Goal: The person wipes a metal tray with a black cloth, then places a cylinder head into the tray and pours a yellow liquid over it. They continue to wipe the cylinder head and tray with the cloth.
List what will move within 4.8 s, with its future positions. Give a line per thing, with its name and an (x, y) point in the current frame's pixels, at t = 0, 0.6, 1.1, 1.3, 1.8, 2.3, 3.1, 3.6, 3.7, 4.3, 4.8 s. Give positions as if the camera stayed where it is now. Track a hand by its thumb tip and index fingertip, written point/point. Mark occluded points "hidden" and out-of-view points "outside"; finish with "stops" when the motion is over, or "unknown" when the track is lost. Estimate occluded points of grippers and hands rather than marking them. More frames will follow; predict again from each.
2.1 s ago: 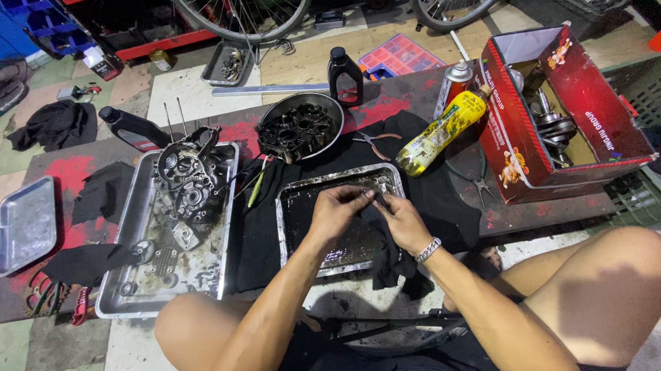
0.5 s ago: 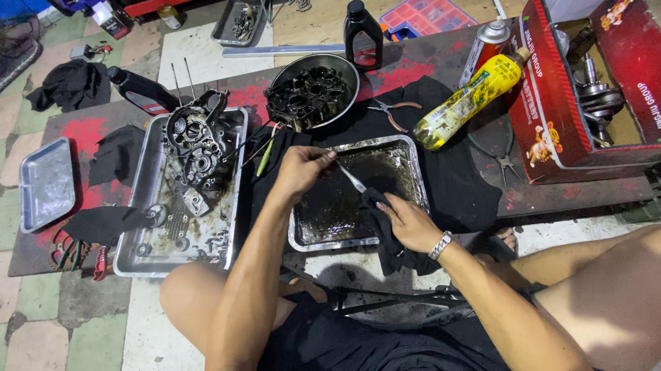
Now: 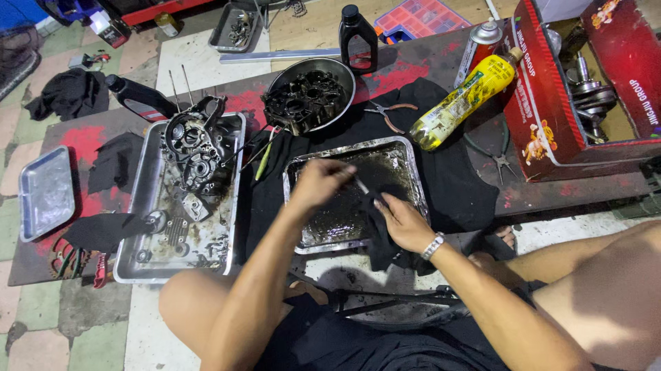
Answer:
black wiping cloth: (384, 235) (387, 224) (394, 215) (389, 221) (373, 201) (357, 187) (347, 179) (316, 177) (321, 185) (348, 202) (336, 200)
white toothbrush: (362, 185) (417, 161) (414, 162) (400, 171) (382, 167) (380, 171) (362, 202) (432, 169) (429, 174) (435, 187) (435, 187)
left hand: (349, 172)/(347, 173) (383, 215)/(367, 210) (389, 200)/(384, 193) (389, 207)/(381, 197) (368, 188)/(362, 186) (341, 160)/(341, 158) (344, 155)/(343, 164) (309, 162)/(294, 154) (306, 161)/(296, 151) (321, 183)/(326, 172) (320, 187)/(312, 163)
right hand: (378, 207)/(382, 200) (415, 177)/(405, 174) (412, 178)/(389, 171) (401, 180)/(390, 169) (383, 199)/(383, 194) (386, 198)/(388, 187) (371, 208)/(359, 218) (438, 184)/(443, 182) (440, 183)/(453, 174) (377, 185)/(375, 181) (369, 181)/(368, 174)

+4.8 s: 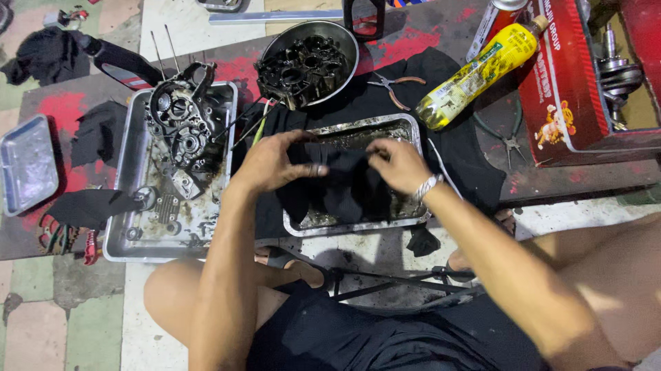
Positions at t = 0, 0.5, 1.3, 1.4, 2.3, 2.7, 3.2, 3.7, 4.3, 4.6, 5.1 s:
black wiping cloth: (336, 183) (343, 190) (366, 140) (350, 145) (334, 206) (381, 184) (369, 168) (358, 186) (374, 155) (359, 144) (319, 175)
left hand: (318, 173)/(308, 144) (294, 196)/(287, 187) (299, 187)/(289, 162) (300, 187)/(291, 163) (297, 188)/(291, 168) (298, 188)/(292, 171) (299, 190)/(294, 174) (299, 188)/(294, 171) (300, 187)/(294, 170) (304, 186)/(297, 169) (311, 187)/(305, 170)
right hand: (372, 162)/(370, 153) (362, 189)/(359, 156) (327, 153)/(350, 144) (317, 164)/(334, 154) (361, 223)/(358, 219) (388, 171)/(389, 164) (367, 196)/(371, 179) (373, 179)/(370, 157) (375, 184)/(377, 158) (355, 168)/(357, 139) (331, 195)/(323, 186)

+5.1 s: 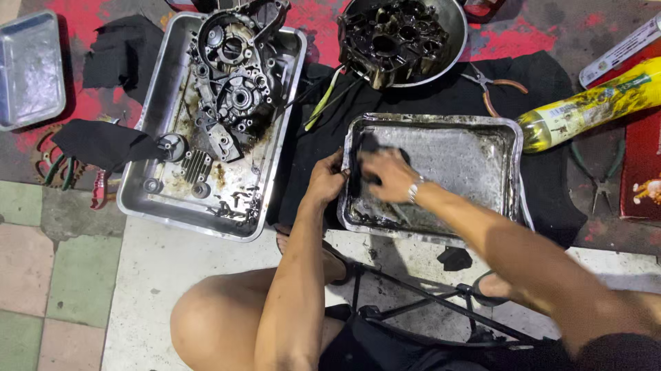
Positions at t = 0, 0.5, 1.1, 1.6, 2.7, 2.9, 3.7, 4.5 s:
black wiping cloth: (366, 163) (375, 149) (370, 165) (373, 157) (393, 211) (390, 198) (425, 210) (386, 204)
shallow oily metal tray: (432, 177) (432, 177) (432, 177) (432, 177) (428, 195) stops
right hand: (375, 190)/(367, 175) (363, 164)/(361, 133) (371, 155)/(366, 126) (367, 175)/(360, 155) (413, 185)/(408, 184) (399, 202)/(419, 167) (417, 240)/(400, 228) (379, 232)/(363, 212)

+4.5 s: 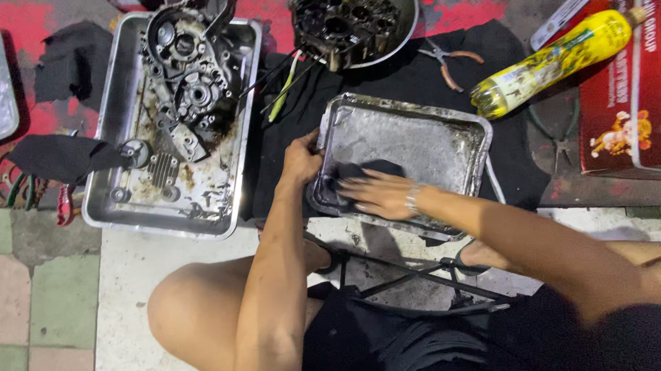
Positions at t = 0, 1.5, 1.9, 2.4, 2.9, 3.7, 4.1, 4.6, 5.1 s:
black wiping cloth: (364, 181) (389, 175) (386, 166) (375, 173) (400, 144) (398, 141) (409, 181) (403, 182) (410, 172)
shallow oily metal tray: (401, 165) (398, 155) (398, 155) (398, 155) (388, 156) (384, 158) (382, 150) (376, 157) (374, 164)
left hand: (323, 152)/(318, 129) (330, 144)/(309, 117) (386, 177)/(385, 155) (350, 141)/(343, 114) (434, 151)/(441, 122) (422, 146)/(441, 125) (431, 225)/(442, 206) (419, 227)/(433, 199) (425, 209)/(442, 190)
right hand: (360, 209)/(343, 192) (404, 187)/(414, 162) (404, 160)/(400, 154) (467, 178)/(474, 166) (448, 177)/(455, 151) (444, 179)/(448, 154) (445, 172)/(447, 148) (439, 167)/(442, 154) (436, 168)/(438, 157)

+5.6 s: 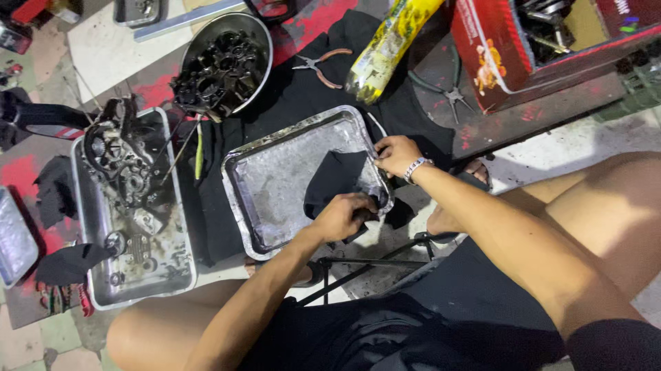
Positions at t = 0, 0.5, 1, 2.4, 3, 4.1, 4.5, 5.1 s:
black wiping cloth: (339, 185) (346, 187) (335, 167) (317, 162) (331, 228) (306, 206) (272, 213) (256, 161)
shallow oily metal tray: (307, 182) (302, 200) (307, 218) (296, 213) (299, 211) (290, 165) (291, 163) (289, 170)
left hand: (360, 221)/(375, 210) (391, 211)/(400, 188) (325, 146)/(322, 129) (310, 135)/(296, 119) (334, 254)/(362, 241) (321, 225)/(313, 209) (269, 217)/(253, 190) (242, 157)/(230, 152)
right hand: (375, 164)/(377, 152) (393, 131)/(373, 161) (377, 183)/(371, 171) (372, 183)/(370, 172) (370, 181)/(370, 177) (377, 150)/(386, 150) (378, 150)/(385, 153) (382, 154)/(388, 154)

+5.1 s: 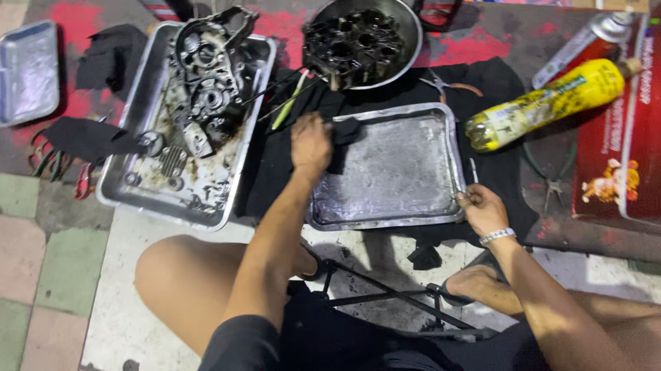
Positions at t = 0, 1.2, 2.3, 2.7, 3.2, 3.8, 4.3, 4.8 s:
black wiping cloth: (339, 136) (387, 216) (337, 148) (372, 232) hidden hidden hidden hidden
shallow oily metal tray: (384, 167) (377, 171) (386, 163) (383, 181) (395, 174) (385, 181) (395, 180) (395, 180)
yellow plastic bottle: (547, 104) (547, 104) (547, 104) (547, 104) (547, 104) (547, 104) (547, 104) (571, 88)
left hand: (330, 125)/(318, 113) (377, 228)/(371, 224) (339, 148)/(336, 136) (378, 233)/(374, 223) (263, 163)/(254, 154) (307, 185)/(301, 173) (333, 110)/(309, 84) (312, 99)/(296, 86)
right hand: (459, 195)/(463, 197) (462, 183)/(465, 188) (467, 188)/(470, 196) (462, 196)/(470, 198) (470, 195)/(476, 201) (483, 220)/(490, 208) (536, 118)/(542, 123) (527, 112)/(554, 99)

